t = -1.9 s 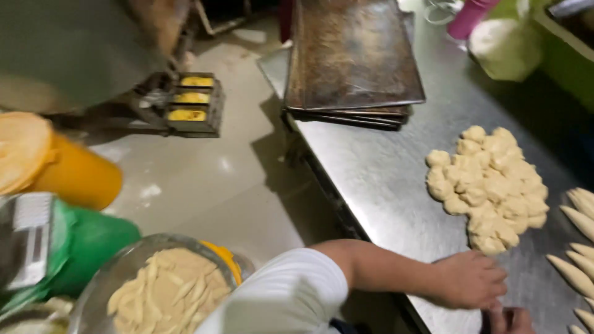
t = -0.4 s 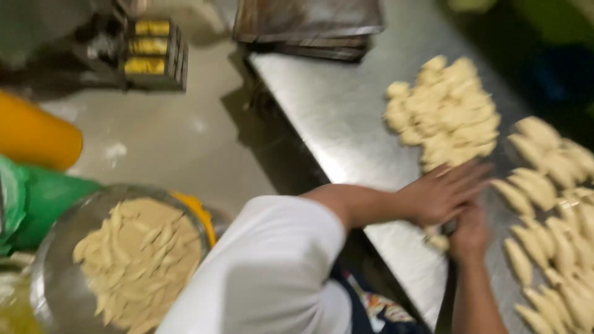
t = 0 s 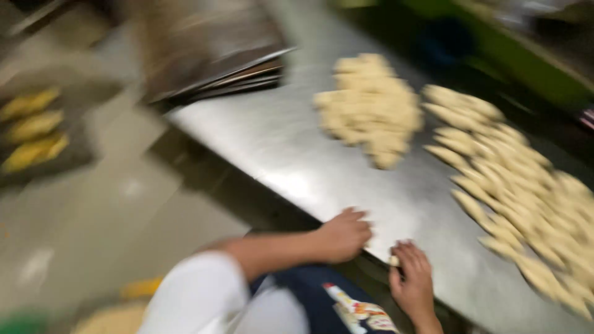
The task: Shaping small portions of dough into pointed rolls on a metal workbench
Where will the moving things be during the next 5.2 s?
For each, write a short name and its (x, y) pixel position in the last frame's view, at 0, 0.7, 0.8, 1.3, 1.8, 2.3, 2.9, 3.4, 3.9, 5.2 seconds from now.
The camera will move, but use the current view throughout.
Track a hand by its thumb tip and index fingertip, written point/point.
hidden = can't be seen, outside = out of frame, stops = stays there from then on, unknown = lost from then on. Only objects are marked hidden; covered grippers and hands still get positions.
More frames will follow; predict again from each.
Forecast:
pale dough roll: (366, 241) (375, 233) (376, 232) (383, 226) (494, 270) outside (576, 306) (576, 306) hidden hidden
pale dough roll: (394, 261) (416, 237) (419, 233) (413, 247) (490, 279) outside (572, 315) (572, 315) hidden hidden
pale dough roll: hidden hidden hidden hidden hidden hidden hidden (371, 127) (429, 246) hidden
left hand: (366, 244)/(371, 236) (416, 219)/(411, 189) (420, 186)/(415, 154) (388, 236)/(396, 203) (513, 300)/(488, 255) (442, 256)/(431, 225) (360, 173)/(359, 152) (337, 142)/(348, 125) (355, 131)/(352, 130) (424, 191)/(432, 168)
right hand: (395, 263)/(396, 248) (403, 234)/(421, 198) (403, 204)/(430, 171) (393, 254)/(416, 227) (467, 267)/(475, 262) (562, 313)/(593, 296) (396, 173)/(404, 158) (367, 129)/(374, 127) (424, 251)/(427, 244) (427, 205)/(434, 198)

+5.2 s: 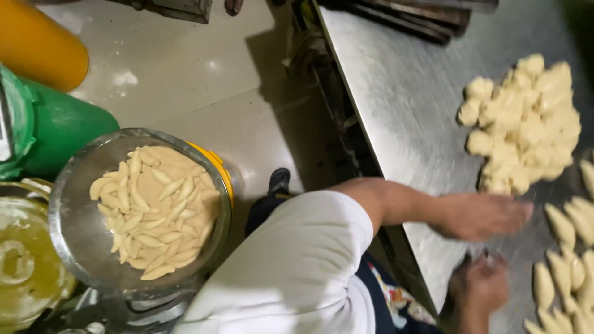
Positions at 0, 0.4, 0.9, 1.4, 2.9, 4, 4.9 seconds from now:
pale dough roll: hidden hidden hidden hidden (419, 235) (456, 220) (548, 220)
pale dough roll: hidden (457, 266) (427, 296) (471, 265) (448, 277) (461, 233) (548, 233)
left hand: (495, 240)/(524, 226) (473, 248)/(461, 215) (438, 282)/(456, 239) (523, 248)/(552, 225) (427, 249)/(437, 226) (502, 218)/(520, 182) (463, 226)/(467, 187)
right hand: (484, 254)/(495, 252) (472, 272)/(496, 258) (426, 305)/(455, 290) (537, 254)/(524, 245) (465, 303)/(481, 280) (489, 233)/(504, 221) (541, 241)/(586, 218)

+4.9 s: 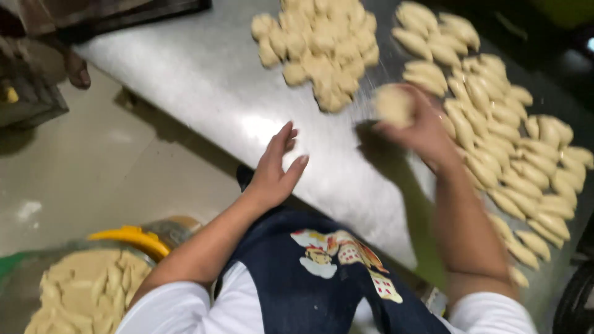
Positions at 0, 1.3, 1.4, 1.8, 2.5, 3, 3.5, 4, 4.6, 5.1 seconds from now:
pale dough roll: (390, 100) outside stops
pale dough roll: (396, 111) outside stops
pale dough roll: hidden (270, 7) (280, 5) (251, 8) (330, 141) hidden hidden hidden (329, 157) hidden
pale dough roll: hidden hidden hidden (373, 157) (373, 160) (367, 157) (358, 175) hidden hidden hidden
left hand: (305, 160)/(289, 124) (279, 35)/(272, 4) (283, 23)/(285, 11) (264, 21)/(264, 13) (326, 147)/(329, 140) (333, 148)/(334, 134) (337, 165)/(336, 120) (347, 164)/(342, 122) (367, 136)/(354, 128) (356, 133)/(349, 125)

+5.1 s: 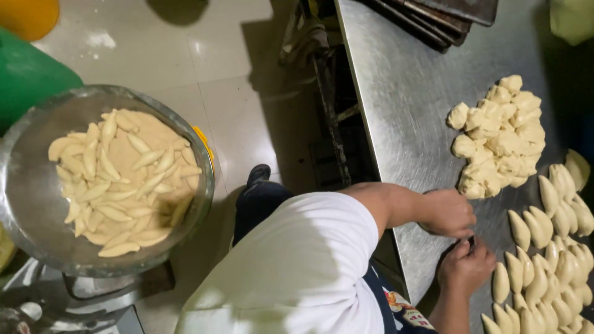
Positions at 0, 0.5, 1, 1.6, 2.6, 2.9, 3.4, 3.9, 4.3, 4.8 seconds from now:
pale dough roll: hidden hidden hidden hidden hidden hidden hidden hidden (394, 229) (432, 280)
pale dough roll: hidden hidden hidden (451, 278) hidden hidden (435, 275) (462, 264) (418, 297) (432, 306)
left hand: (472, 234)/(463, 222) (466, 237)/(448, 215) (473, 242)/(459, 224) (469, 242)/(460, 228) (472, 253)/(453, 232) (455, 269)/(478, 232) (453, 253)/(475, 233) (486, 243)/(509, 216) (414, 265)/(431, 263) (428, 284)/(444, 268)
right hand: (466, 242)/(478, 236) (460, 241)/(474, 236) (455, 248)/(474, 240) (473, 257)/(487, 262) (473, 254)/(481, 251) (463, 270)/(478, 262) (445, 269)/(471, 250) (492, 249)/(523, 243) (417, 297)/(436, 296) (432, 308)/(446, 298)

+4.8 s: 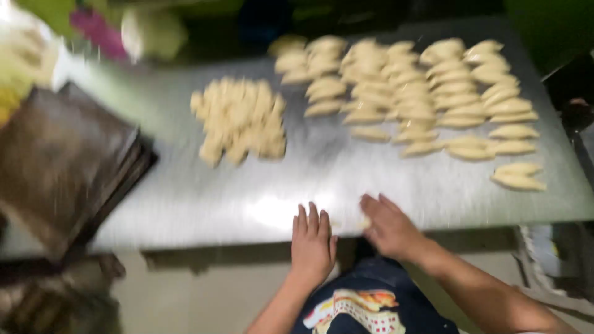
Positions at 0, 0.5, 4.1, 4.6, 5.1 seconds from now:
pale dough roll: (333, 225) (314, 180) (488, 169) stops
pale dough roll: (366, 224) (352, 187) (491, 181) stops
left hand: (335, 231)/(326, 209) (326, 129)/(314, 109) unknown
right hand: (365, 226)/(363, 204) (326, 155)/(329, 121) unknown

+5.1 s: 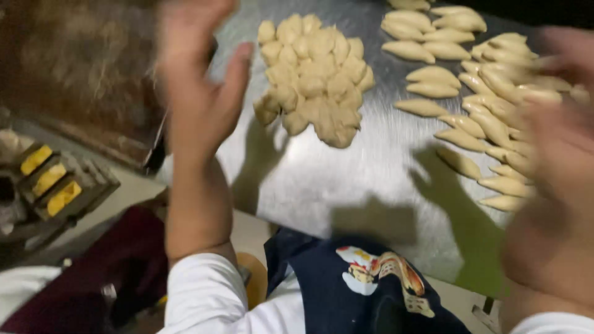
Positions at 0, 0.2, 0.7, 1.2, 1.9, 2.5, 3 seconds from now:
small dough portion: hidden (271, 36) (250, 38) (346, 198) (362, 201) (377, 204) (344, 237)
small dough portion: hidden hidden (290, 33) hidden hidden (400, 211) (408, 257)
left hand: (240, 41)/(235, 7) (266, 47)/(265, 18) (256, 40)/(249, 27) (344, 208)/(346, 195) (378, 207)/(363, 191) (395, 172)/(402, 139) (345, 243)/(348, 221)
right hand: (519, 101)/(554, 34) (298, 42)/(293, 25) (291, 51)/(287, 46) (411, 229)/(414, 212) (388, 199)/(406, 206) (387, 174)/(394, 146) (400, 264)/(412, 243)

